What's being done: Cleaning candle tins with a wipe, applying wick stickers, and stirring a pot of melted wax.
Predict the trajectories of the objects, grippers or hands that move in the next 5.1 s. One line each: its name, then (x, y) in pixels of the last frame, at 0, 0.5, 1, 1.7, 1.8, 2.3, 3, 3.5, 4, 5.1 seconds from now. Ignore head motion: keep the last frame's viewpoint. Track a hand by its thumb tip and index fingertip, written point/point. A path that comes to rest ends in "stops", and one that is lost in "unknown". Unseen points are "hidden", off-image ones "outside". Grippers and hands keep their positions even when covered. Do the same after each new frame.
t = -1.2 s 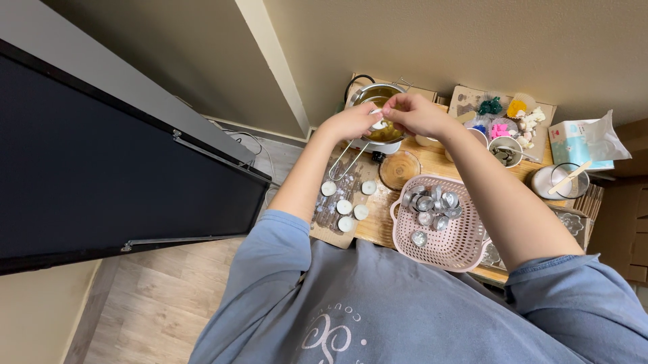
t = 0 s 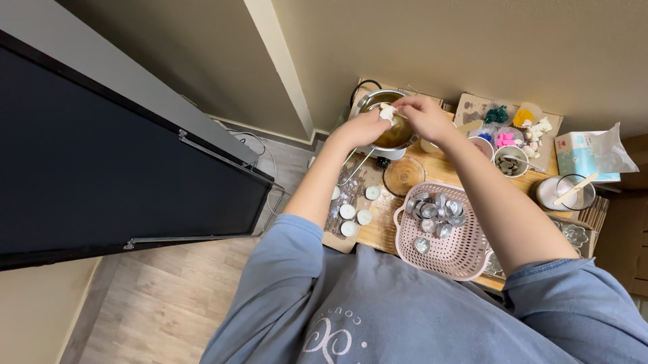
small metal tealight tin: (386, 116) (387, 114) (386, 108) (385, 114) (387, 118) (340, 115) (314, 119) (371, 134) (425, 162) (405, 157)
white tealight wax disc: (388, 112) (390, 110) (394, 101) (392, 103) (404, 95) (386, 121) hidden hidden hidden hidden
wooden craft stick: (396, 109) (395, 97) (408, 83) (406, 81) (416, 75) (386, 106) (382, 114) (448, 114) (449, 171) (421, 159)
left hand: (388, 123)/(381, 116) (390, 120)/(387, 118) (390, 120)/(385, 95) (399, 120)/(390, 100) (398, 122)/(387, 106) (356, 118)/(344, 107) (332, 119)/(321, 114) (387, 149)/(382, 121) (427, 178)/(438, 153) (405, 159)/(415, 150)
right hand: (399, 109)/(392, 110) (394, 105)/(394, 110) (401, 94)/(407, 105) (402, 94)/(406, 106) (409, 89)/(412, 101) (384, 117)/(396, 113) (385, 125)/(392, 117) (444, 130)/(436, 138) (463, 181)/(466, 169) (427, 174)/(430, 176)

